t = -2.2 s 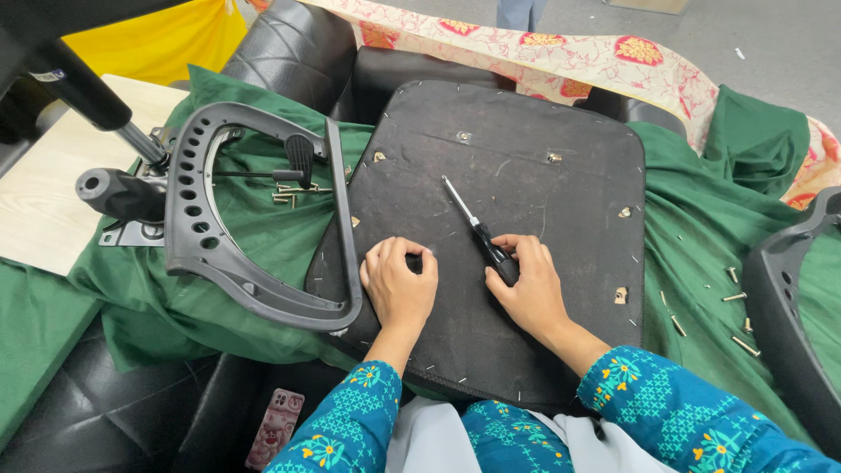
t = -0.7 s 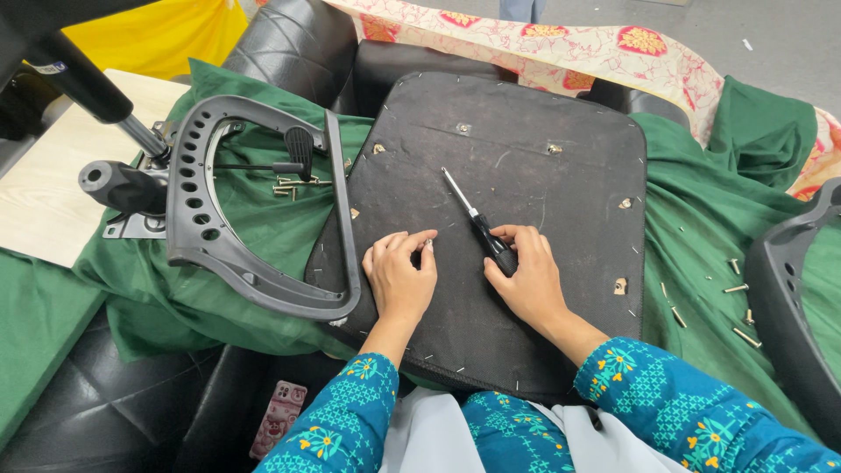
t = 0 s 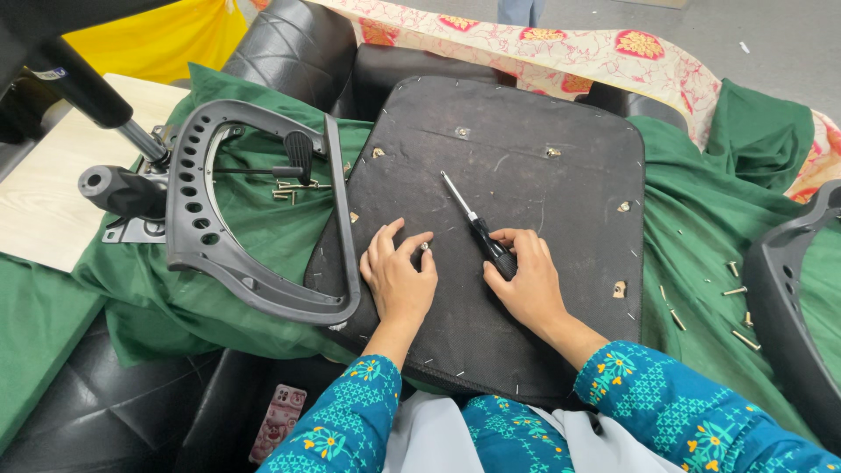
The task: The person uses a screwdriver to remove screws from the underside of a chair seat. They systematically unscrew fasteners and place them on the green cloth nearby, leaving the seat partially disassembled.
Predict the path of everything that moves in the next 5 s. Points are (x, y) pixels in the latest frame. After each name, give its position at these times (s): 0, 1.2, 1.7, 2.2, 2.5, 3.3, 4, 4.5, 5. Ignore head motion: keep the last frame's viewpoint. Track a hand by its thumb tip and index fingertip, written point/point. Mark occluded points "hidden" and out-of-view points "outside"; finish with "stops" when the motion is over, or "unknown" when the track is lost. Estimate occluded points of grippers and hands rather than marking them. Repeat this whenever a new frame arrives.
left hand: (430, 253)/(429, 238) (430, 250)/(431, 246) (438, 243)/(422, 251) (429, 252)/(428, 235) (430, 251)/(424, 250) (428, 256)/(431, 240) (435, 244)/(417, 252) (426, 253)/(430, 238) (428, 250)/(420, 249)

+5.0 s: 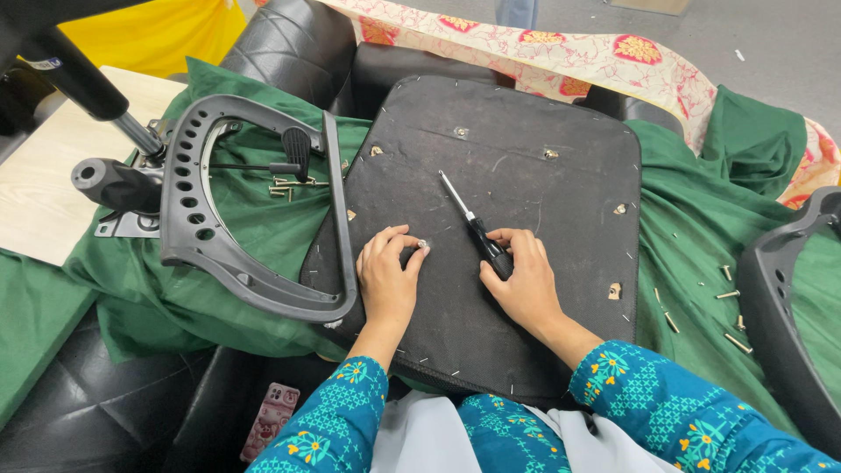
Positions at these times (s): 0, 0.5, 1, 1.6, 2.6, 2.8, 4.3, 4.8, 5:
black-handled screwdriver: (476, 227) (478, 227) (477, 229) (491, 220) (491, 220) (491, 220) (508, 299) (551, 318) (583, 331)
long silver screw: (423, 244) (417, 237) (448, 248) (466, 272) (552, 226) (554, 226) (539, 220) stops
left hand: (425, 249)/(417, 248) (426, 239)/(412, 239) (447, 256)/(441, 249) (460, 277)/(460, 268) (438, 254)/(420, 226) (437, 254)/(419, 227) (479, 295)/(426, 250) (520, 340)/(446, 276) (536, 352)/(460, 281)
right hand: (483, 265)/(492, 236) (483, 265)/(492, 237) (475, 267)/(488, 234) (464, 282)/(473, 270) (556, 234)/(560, 224) (563, 231)/(569, 214) (505, 300)/(516, 270) (550, 290)/(561, 268) (576, 279)/(593, 258)

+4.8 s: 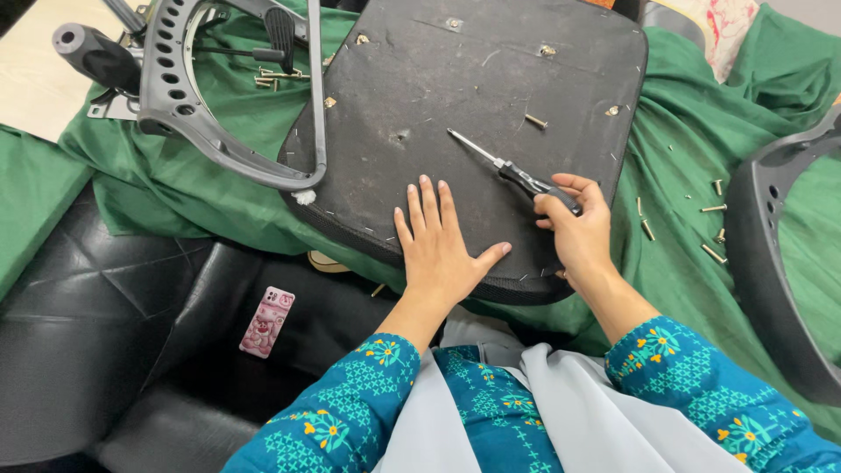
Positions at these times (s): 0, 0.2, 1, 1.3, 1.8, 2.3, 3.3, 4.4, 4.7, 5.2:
black-handled screwdriver: (516, 175) (545, 180) (645, 200) (680, 236) (745, 278) outside outside outside outside outside
left hand: (507, 250)/(436, 183) (522, 262)/(450, 189) (561, 271)/(550, 233) (565, 283)/(556, 267) (565, 275)/(559, 267) (563, 279)/(560, 269) stops
right hand: (542, 202)/(556, 181) (568, 186)/(589, 167) (638, 158)/(659, 139) (649, 198)/(673, 177) (645, 229)/(665, 205) (643, 237)/(662, 209) (650, 235)/(668, 203) (652, 233)/(674, 217) (669, 242)/(681, 218) (646, 250)/(669, 223)

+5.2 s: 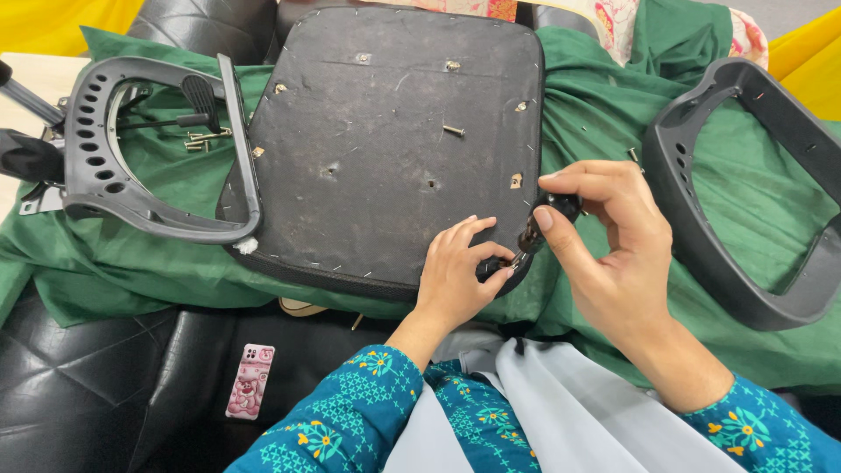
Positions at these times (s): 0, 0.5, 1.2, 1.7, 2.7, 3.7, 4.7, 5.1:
left hand: (508, 271)/(505, 260) (506, 269)/(502, 259) (509, 273)/(511, 259) (501, 260)/(499, 247) stops
right hand: (543, 217)/(553, 188) (539, 222)/(562, 202) (550, 228)/(543, 207) (557, 190)/(560, 159) (532, 216)/(540, 196) (555, 204)/(561, 169) (534, 210)/(544, 192) (536, 210)/(547, 185)

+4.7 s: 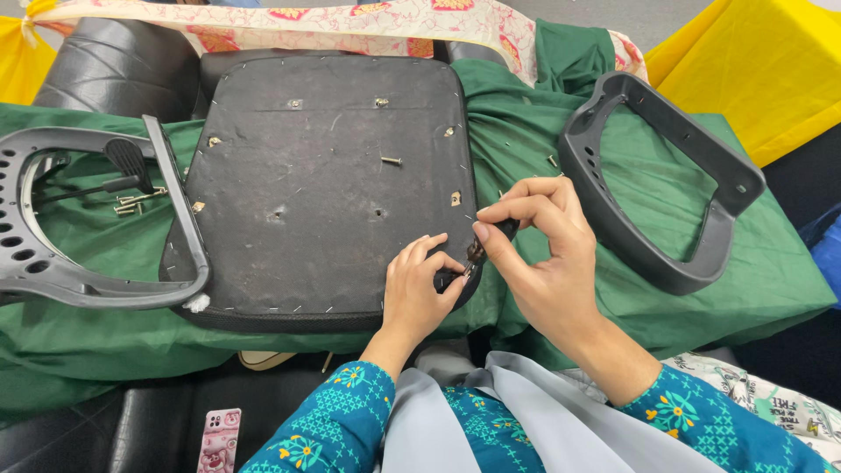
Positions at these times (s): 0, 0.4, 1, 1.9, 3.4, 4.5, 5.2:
right hand: (483, 229)/(488, 212) (484, 229)/(490, 206) (488, 228)/(496, 203) (488, 227)/(490, 209) (498, 219)/(494, 191) (495, 214)/(499, 197) (497, 218)/(500, 201)

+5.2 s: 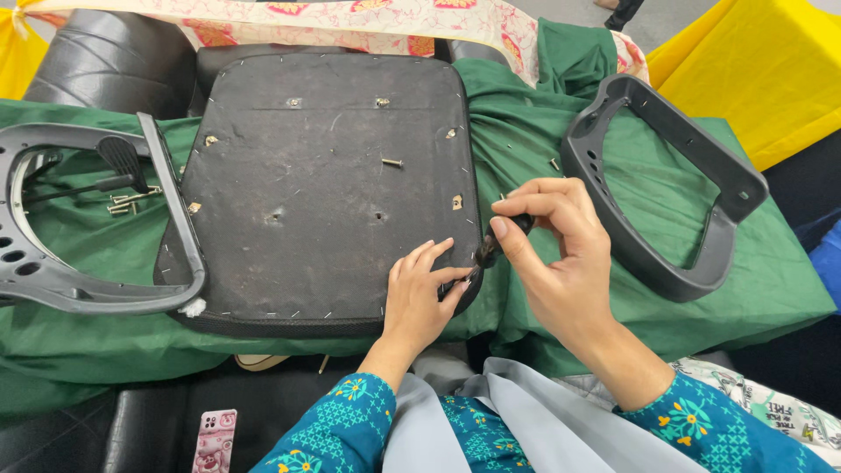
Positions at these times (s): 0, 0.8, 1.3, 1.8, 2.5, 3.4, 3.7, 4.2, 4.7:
right hand: (499, 226)/(502, 209) (511, 230)/(499, 201) (520, 213)/(517, 186) (509, 220)/(501, 194) (522, 207)/(515, 180) (496, 222)/(507, 208) (512, 230)/(510, 197) (512, 222)/(510, 197) (501, 224)/(508, 210)

